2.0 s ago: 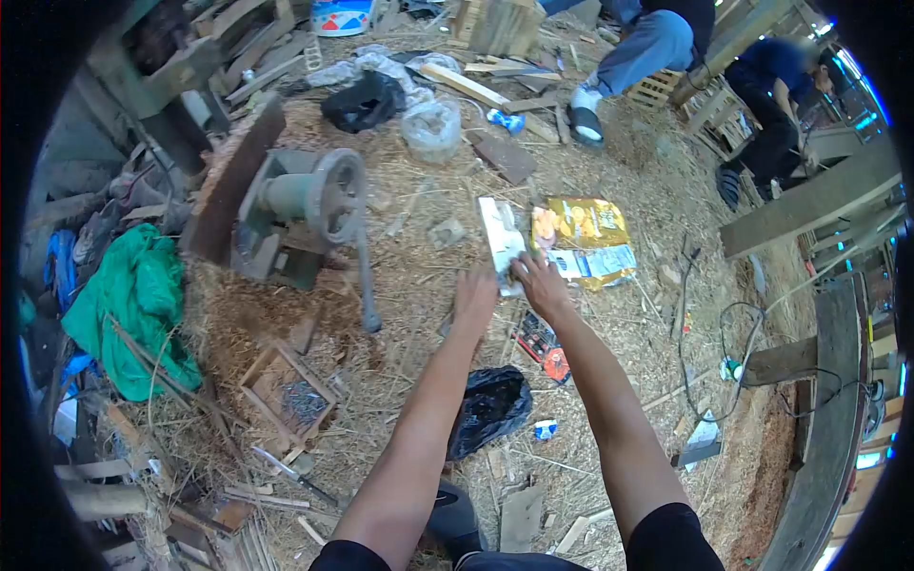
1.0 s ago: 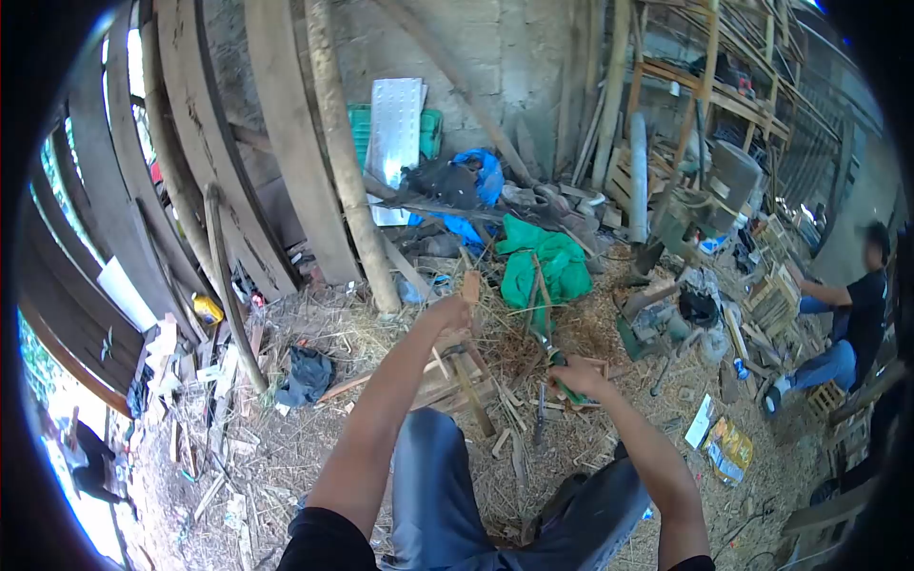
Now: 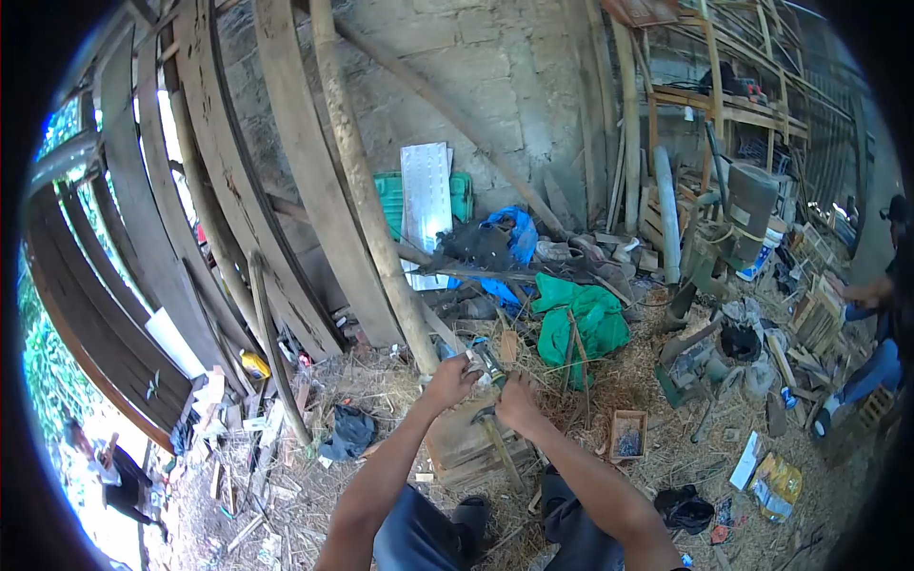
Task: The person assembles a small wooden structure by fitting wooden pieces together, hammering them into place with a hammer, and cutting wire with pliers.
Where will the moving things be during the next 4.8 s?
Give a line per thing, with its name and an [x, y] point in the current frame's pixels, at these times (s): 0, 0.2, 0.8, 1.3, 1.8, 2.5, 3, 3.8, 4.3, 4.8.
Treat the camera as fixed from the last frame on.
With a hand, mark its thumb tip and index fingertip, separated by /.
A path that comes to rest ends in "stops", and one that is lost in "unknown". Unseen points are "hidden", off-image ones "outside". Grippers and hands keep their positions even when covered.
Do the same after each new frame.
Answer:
green-handled pliers: [496, 374] [498, 366] [486, 373] [495, 390] [578, 428] [553, 444] stops
small pale wooden frame structure: hidden hidden hidden hidden [469, 412] hidden hidden [463, 412] [491, 384] [522, 376]
left hand: [481, 373]/[468, 370] [487, 370]/[469, 370] [450, 352]/[450, 360] [449, 361]/[448, 368] [461, 392]/[458, 406] [515, 397]/[511, 387] [490, 416]/[490, 412] [458, 414]/[454, 397] [484, 388]/[487, 382] [527, 372]/[530, 373]
right hand: [500, 397]/[512, 379] [503, 390]/[515, 375] [461, 391]/[476, 378] [476, 394]/[477, 397] [556, 425]/[561, 429] [598, 428]/[598, 423] [575, 399]/[574, 394] [508, 430]/[511, 422] [501, 392]/[502, 371] [541, 374]/[540, 375]

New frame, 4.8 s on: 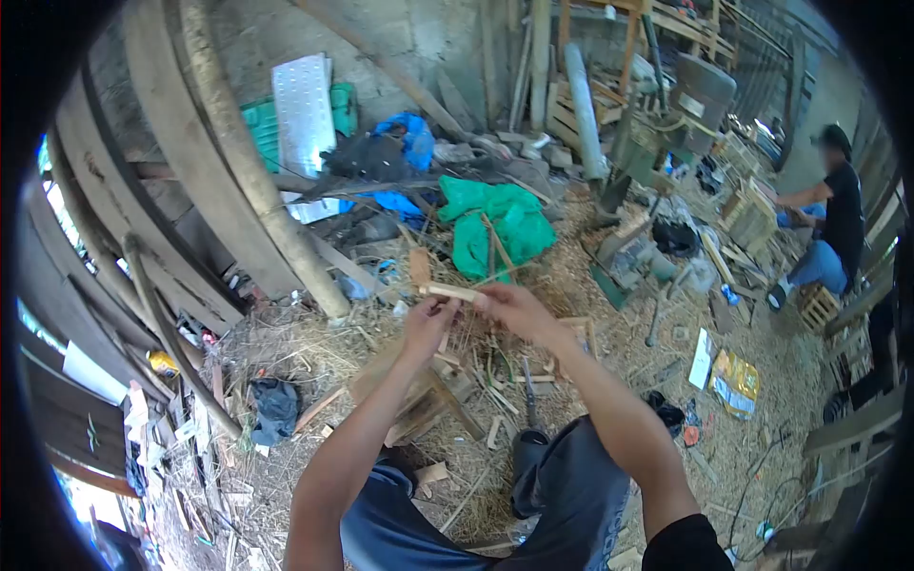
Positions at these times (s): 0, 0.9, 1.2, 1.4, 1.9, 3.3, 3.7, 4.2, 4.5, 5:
small pale wooden frame structure: [451, 304] [540, 334] [525, 310] [488, 294] [331, 304] [362, 298] [345, 312] [343, 305] [335, 306] [333, 313]
left hand: [456, 299]/[459, 298] [540, 329]/[540, 331] [527, 308]/[528, 306] [491, 286]/[491, 281] [320, 286]/[333, 283] [383, 305]/[354, 301] [354, 317]/[315, 287] [356, 320]/[332, 291] stops
right hand: [479, 299]/[476, 300] [581, 349]/[584, 343] [588, 341]/[589, 347] [593, 334]/[594, 339] [585, 316]/[593, 315] [386, 255]/[388, 247] [367, 257]/[366, 253] [358, 279]/[356, 272] [357, 292]/[353, 282] [346, 296]/[345, 287]

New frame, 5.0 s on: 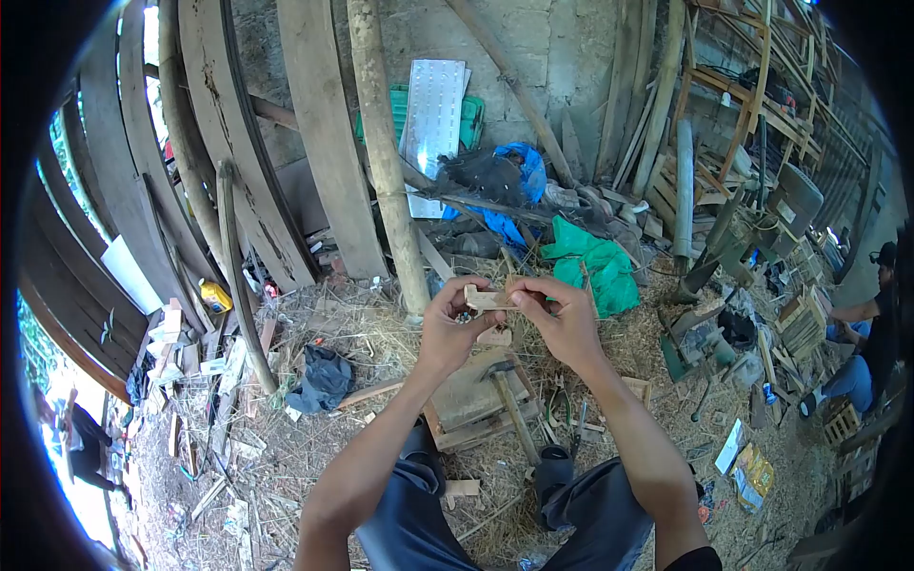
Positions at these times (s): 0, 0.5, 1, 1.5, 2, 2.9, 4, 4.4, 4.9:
claw hammer with wooden handle: [514, 408] [514, 408] [514, 408] [514, 408] [514, 408] [514, 408] [554, 365] [570, 343] [572, 326]
small pale wooden frame structure: [491, 308] [472, 329] [451, 365] [450, 371] [443, 374] [451, 372] [466, 359] [495, 309] [494, 321]
left hand: [501, 319]/[487, 285] [480, 331]/[466, 311] [457, 371]/[442, 359] [446, 368]/[445, 356] [443, 368]/[443, 357] [449, 363]/[446, 354] [457, 336]/[456, 329] [452, 295]/[448, 291] [459, 299]/[457, 295]
right hand: [517, 297]/[516, 289] [487, 318]/[488, 309] [458, 354]/[456, 348] [460, 358]/[455, 354] [453, 360]/[451, 356] [453, 361]/[454, 358] [536, 357]/[544, 369] [536, 332]/[535, 339] [539, 330]/[553, 327]

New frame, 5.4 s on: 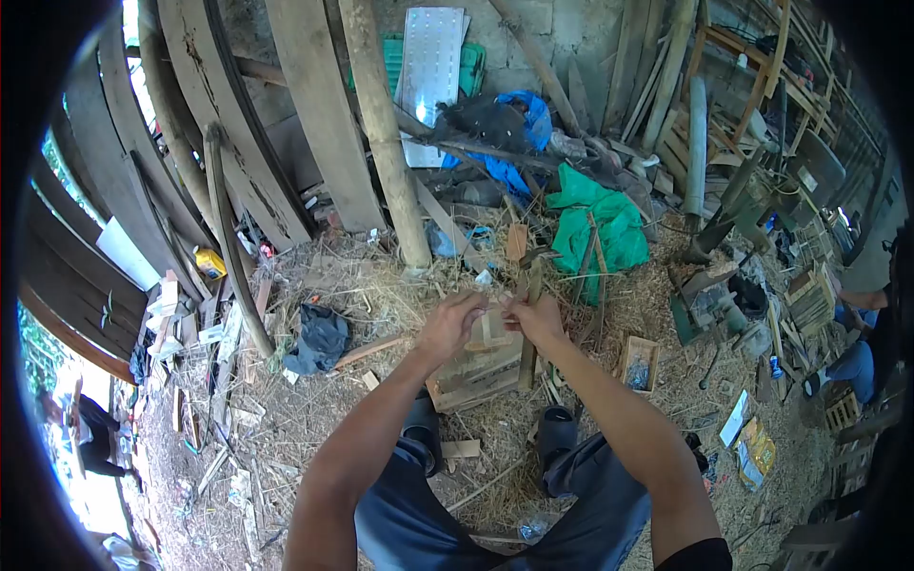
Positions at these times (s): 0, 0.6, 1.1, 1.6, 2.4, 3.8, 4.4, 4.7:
claw hammer with wooden handle: [533, 303] [536, 308] [536, 308] [535, 309] [537, 308] [541, 299] [521, 323] [525, 319]
right hand: [502, 300]/[520, 303] [509, 305]/[525, 303] [509, 305]/[522, 304] [510, 302]/[523, 303] [509, 303]/[523, 304] [529, 286]/[535, 301] [515, 322]/[529, 324] [519, 323]/[531, 322]

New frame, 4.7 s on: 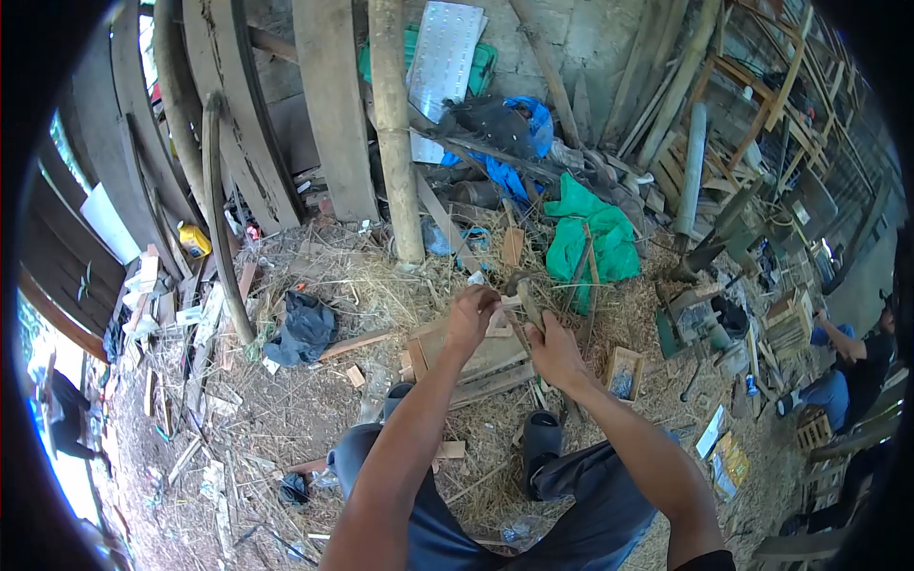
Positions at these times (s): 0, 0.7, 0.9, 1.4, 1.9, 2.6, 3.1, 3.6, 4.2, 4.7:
claw hammer with wooden handle: [538, 323] [528, 324] [540, 308] [539, 310] [530, 327] [560, 301] [573, 295] [586, 290] [559, 299] [549, 327]
small pale wooden frame structure: [500, 313] [505, 313] [505, 312] [504, 311] [503, 317] [513, 306] [535, 304] [547, 300] [493, 296] [481, 302]
left hand: [497, 305]/[496, 298] [496, 304]/[494, 297] [497, 306]/[495, 298] [497, 305]/[496, 299] [497, 306]/[496, 300] [498, 288]/[496, 283] [527, 269]/[530, 266] [533, 278]/[537, 256] [493, 294]/[491, 276] [478, 302]/[474, 284]
right hand: [530, 326]/[540, 326] [524, 334]/[532, 325] [531, 319]/[539, 314] [531, 319]/[539, 317] [526, 330]/[536, 329] [540, 305]/[555, 302] [532, 307]/[555, 286] [545, 302]/[569, 282] [546, 282]/[550, 294] [540, 303]/[537, 318]

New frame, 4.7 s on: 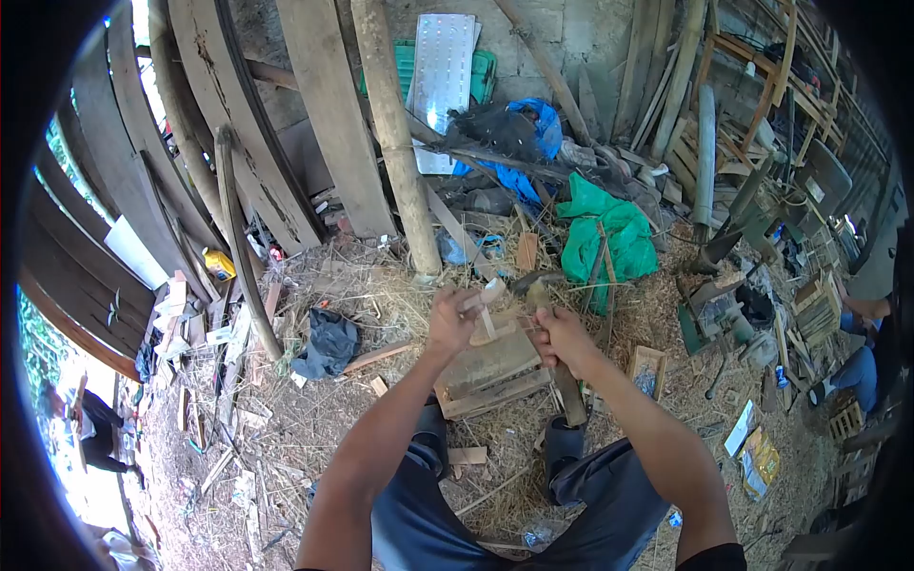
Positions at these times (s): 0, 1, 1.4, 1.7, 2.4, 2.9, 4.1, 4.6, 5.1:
claw hammer with wooden handle: [550, 333] [533, 349] [535, 340] [541, 336] [515, 320] [511, 328] [527, 339] [523, 334] [515, 313]
right hand: [539, 309]/[537, 324] [527, 321]/[523, 334] [526, 323]/[531, 325] [528, 326]/[539, 324] [509, 326]/[518, 323] [506, 328]/[517, 324] [511, 322]/[513, 334] [516, 328]/[526, 325] [508, 320]/[519, 321]

